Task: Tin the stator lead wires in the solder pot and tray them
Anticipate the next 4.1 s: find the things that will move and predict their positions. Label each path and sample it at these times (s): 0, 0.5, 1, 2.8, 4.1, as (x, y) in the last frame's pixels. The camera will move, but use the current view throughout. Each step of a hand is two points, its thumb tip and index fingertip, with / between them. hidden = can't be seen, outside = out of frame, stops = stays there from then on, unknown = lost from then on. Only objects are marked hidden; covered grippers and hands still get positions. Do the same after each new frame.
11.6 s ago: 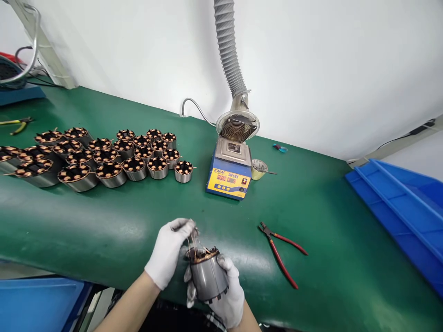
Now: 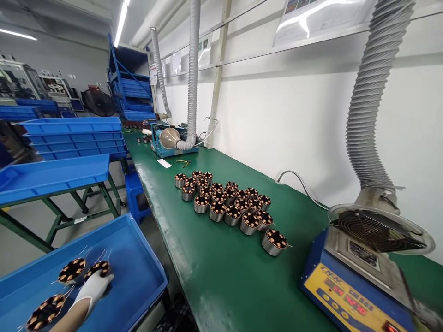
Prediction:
steel stator with copper windings: (201, 204) (202, 204) (214, 286) outside outside
left hand: (113, 264)/(113, 267) (206, 210)/(204, 202) (215, 308)/(217, 302) outside (269, 281)/(265, 280)

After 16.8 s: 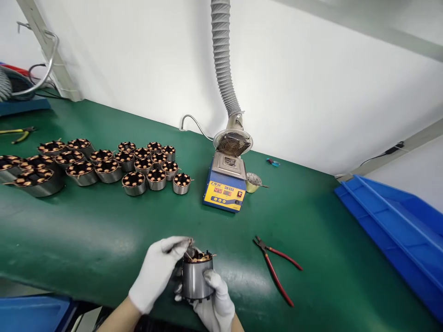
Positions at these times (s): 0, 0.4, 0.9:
steel stator with copper windings: (197, 277) (203, 273) (207, 268)
left hand: (190, 244)/(192, 243) (199, 308)/(203, 242) (200, 300)/(199, 239)
right hand: (204, 270)/(187, 259) (214, 258)/(193, 258) (218, 253)/(191, 251)

